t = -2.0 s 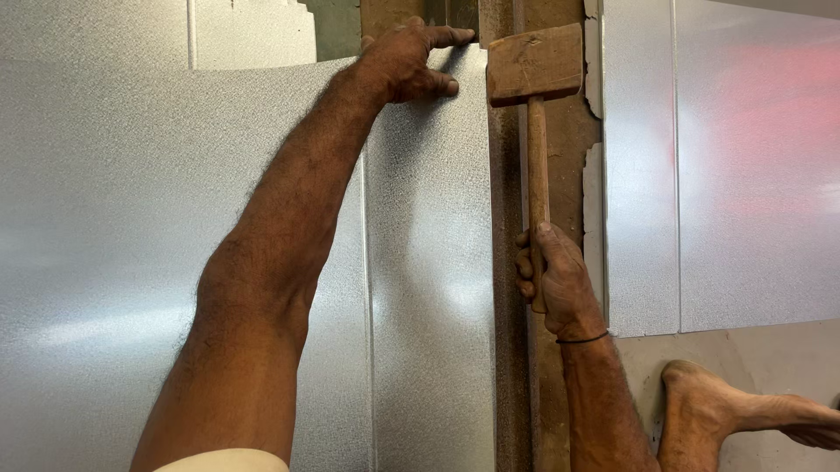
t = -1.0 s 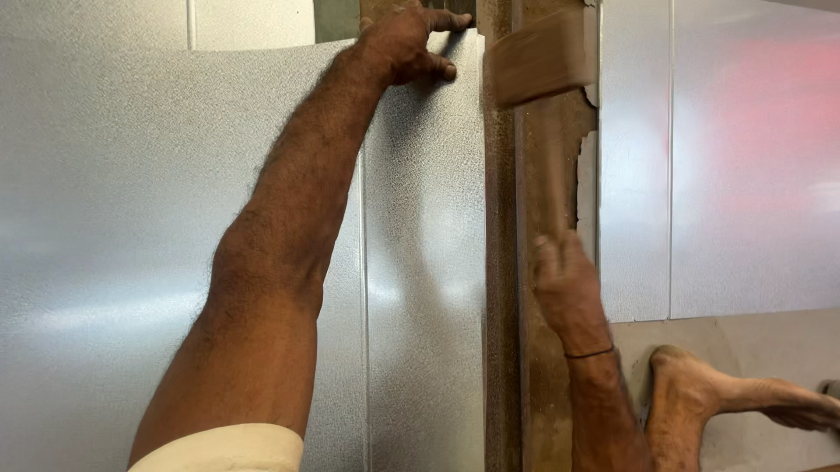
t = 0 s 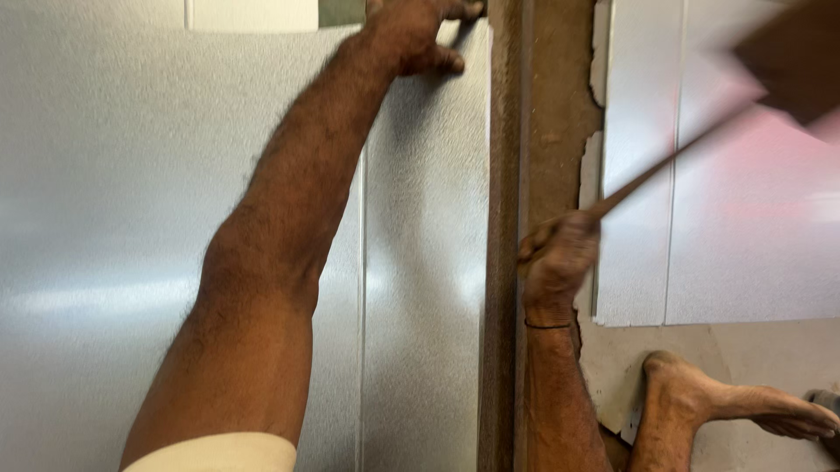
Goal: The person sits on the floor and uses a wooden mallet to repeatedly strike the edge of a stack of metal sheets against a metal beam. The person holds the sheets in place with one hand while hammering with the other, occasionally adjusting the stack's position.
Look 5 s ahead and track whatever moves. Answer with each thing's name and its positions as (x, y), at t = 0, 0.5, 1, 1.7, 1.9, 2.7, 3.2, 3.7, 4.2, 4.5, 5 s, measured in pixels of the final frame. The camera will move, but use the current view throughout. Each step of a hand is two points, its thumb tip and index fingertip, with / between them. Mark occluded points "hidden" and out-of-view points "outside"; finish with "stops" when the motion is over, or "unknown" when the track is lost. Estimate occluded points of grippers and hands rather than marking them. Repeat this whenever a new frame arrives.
wooden mallet: (748, 108) (582, 84) (649, 97) (682, 123) outside (659, 312) (577, 324) (528, 385) (737, 303) (797, 239) (546, 235)
large creased metal sheet: (223, 243) (213, 247) (209, 248) (186, 264) (165, 262) (185, 251) (196, 292) (226, 275) (181, 285) (177, 262) (183, 261)
left hand: (470, 69)/(476, 13) (462, 78)/(474, 18) (462, 74)/(471, 17) (457, 173)/(448, 109) (448, 323)/(440, 210) (454, 326)/(442, 212) (449, 326)/(435, 215) (443, 324)/(430, 218) (459, 338)/(451, 218) (461, 334)/(454, 212) (469, 337)/(456, 216)
right hand: (571, 208)/(545, 232) (565, 188)/(544, 211) (569, 185)/(545, 207) (588, 256)/(581, 268) (643, 278)/(614, 271) (574, 398)/(573, 381) (545, 447)/(548, 453) outside (557, 347)/(562, 337) (610, 295)/(606, 270) (533, 344)/(558, 339)

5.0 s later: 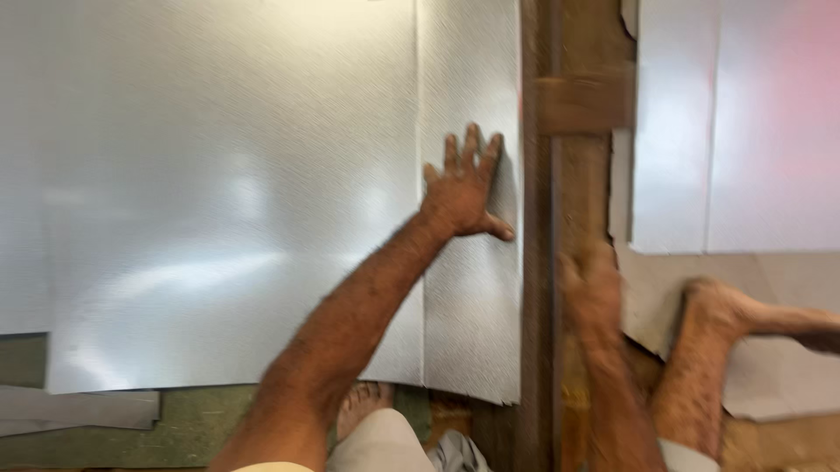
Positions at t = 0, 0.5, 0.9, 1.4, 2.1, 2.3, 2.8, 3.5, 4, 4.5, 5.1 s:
wooden mallet: (581, 142) outside (789, 298) (575, 260) (565, 258) (803, 320) (585, 169) (601, 75) outside outside (577, 250)
large creased metal sheet: (276, 177) (291, 200) (294, 216) (301, 227) (303, 247) (294, 246) (281, 226) (265, 182) (244, 166) (254, 133) (234, 210)
left hand: (511, 241)/(496, 133) (506, 227)/(481, 145) (500, 253)/(478, 151) (500, 244)/(474, 143) (495, 238)/(475, 141) (495, 238)/(476, 138) (496, 239)/(478, 138) (490, 233)/(475, 134) (486, 234)/(467, 135) (492, 221)/(478, 121) (435, 274)/(428, 220)
right hand: (571, 244)/(596, 240) (630, 309)/(638, 320) (595, 334)/(602, 344) (558, 362)/(575, 365) (563, 356)/(579, 360) (602, 338)/(604, 349) (560, 267)/(586, 260) (550, 182)/(565, 179) (558, 123)/(584, 113) (539, 102)/(553, 105) (556, 333)/(573, 335)

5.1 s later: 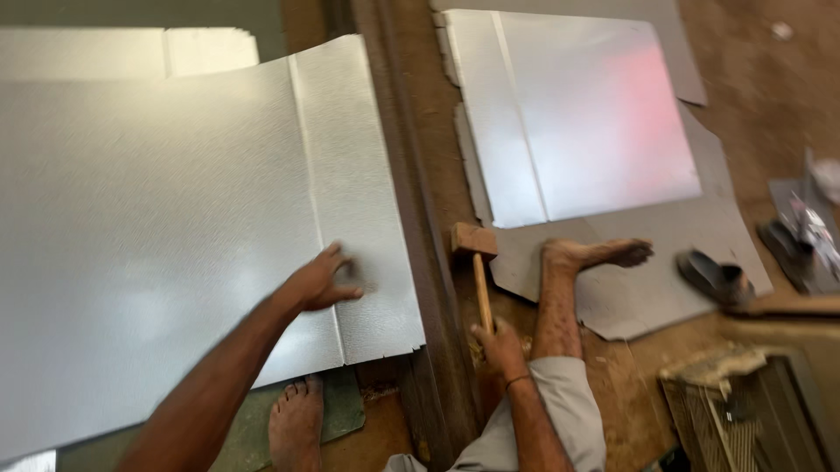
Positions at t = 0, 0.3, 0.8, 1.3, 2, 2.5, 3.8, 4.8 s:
wooden mallet: (478, 262) (495, 325) stops
large creased metal sheet: (184, 236) (210, 239) (214, 249) (264, 221) (353, 39) (605, 144) (555, 147) (555, 147)
left hand: (361, 293)/(349, 254) (288, 418)/(285, 408) (311, 413)/(318, 407) (342, 385)/(344, 379) (605, 212)/(600, 172) (690, 315)/(696, 278) (352, 334)/(357, 336) (221, 361)/(251, 357)
right hand: (472, 324)/(487, 325) (439, 346)/(453, 331) (456, 337)/(453, 335) (469, 364)/(466, 338) (500, 277)/(501, 263) (518, 253)/(519, 259) (459, 295)/(458, 298) (311, 332)/(304, 305)

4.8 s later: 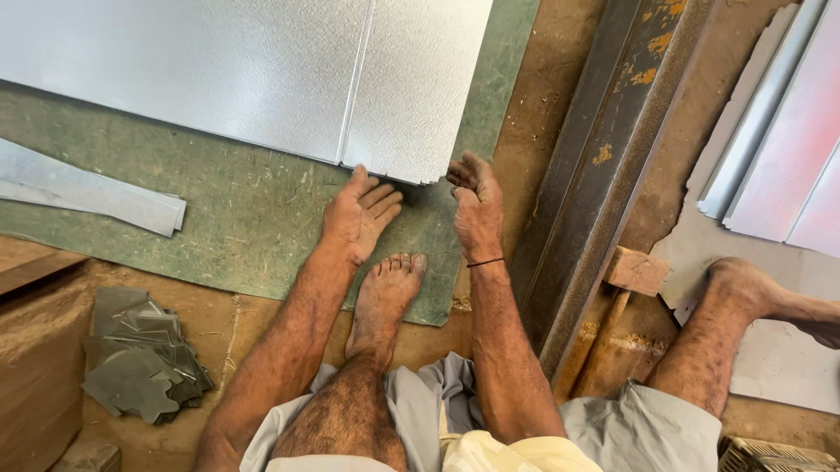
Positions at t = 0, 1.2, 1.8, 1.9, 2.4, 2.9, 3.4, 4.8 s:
wooden mallet: (623, 295) (623, 295) (623, 295) (623, 295) (623, 295) (623, 295) (623, 295) (651, 228)
large creased metal sheet: (230, 66) (244, 74) (202, 1) outside outside outside outside (401, 98)
left hand: (355, 169)/(377, 181) (365, 177)/(371, 190) (334, 176)/(336, 186) (337, 172)/(340, 181) (451, 196)/(457, 211) (460, 193)/(454, 202) (545, 215)/(551, 220) (536, 227)/(537, 231)
right hand: (458, 193)/(463, 158) (469, 150)/(448, 151) (453, 183)/(450, 179) (464, 179)/(461, 176) (597, 202)/(590, 200) (590, 201)/(593, 206) (596, 194)/(599, 201) (591, 327)/(587, 328)

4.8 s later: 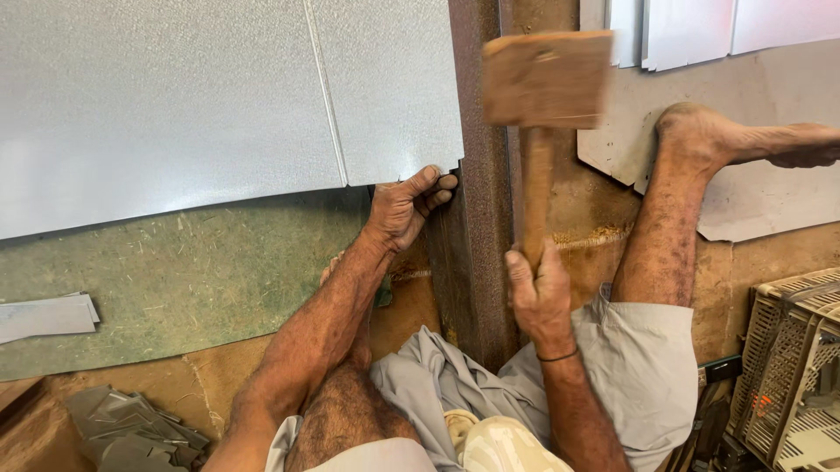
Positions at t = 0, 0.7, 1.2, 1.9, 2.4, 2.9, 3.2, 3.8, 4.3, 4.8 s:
wooden mallet: (539, 128) (647, 182) (594, 114) (716, 184) (565, 102) (551, 134) (551, 134) (551, 134) (574, 82) outside
large creased metal sheet: (223, 98) (231, 111) (237, 109) (240, 102) (210, 101) (142, 108) (136, 122) (120, 119) (116, 53) outside
left hand: (431, 171)/(438, 173) (430, 175)/(439, 177) (427, 176)/(435, 178) (425, 179)/(435, 180) (428, 179)/(436, 179) (371, 179)/(378, 170) (280, 198)/(287, 204) (293, 250)/(298, 257) (358, 133)/(342, 123) outside
right hand: (514, 255)/(517, 255) (525, 265)/(529, 260) (532, 234)/(523, 241) (548, 242)/(539, 223) (544, 221)/(526, 239) (526, 222)/(551, 212) (472, 113)/(479, 120) (462, 182)/(472, 202) (536, 184)/(571, 170) (584, 104)/(618, 62)

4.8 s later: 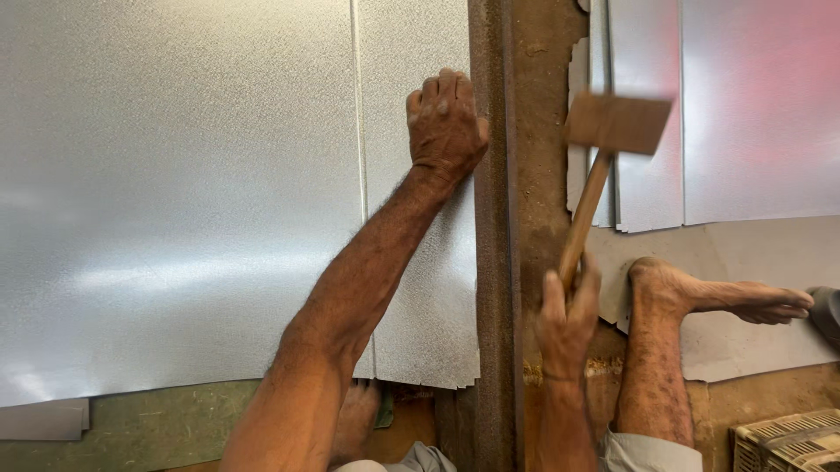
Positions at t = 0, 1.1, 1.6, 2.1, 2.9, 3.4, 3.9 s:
wooden mallet: (605, 155) (565, 39) (538, 26) (705, 50) (492, 15) (740, 11) (527, 72)
large creased metal sheet: (230, 184) (230, 170) (233, 184) (229, 158) (197, 162) (211, 170) (202, 172)
left hand: (469, 119)/(460, 85) (465, 115)/(453, 75) (461, 116)/(455, 82) (461, 114)/(453, 74) (459, 111)/(448, 72) (485, 207)/(449, 143) (475, 206)/(443, 147)
right hand: (555, 273)/(576, 245) (524, 112)/(529, 115) (526, 164)/(529, 173) (576, 119)/(569, 113) (524, 130)/(504, 150) (576, 133)/(563, 123) (523, 192)/(531, 199)

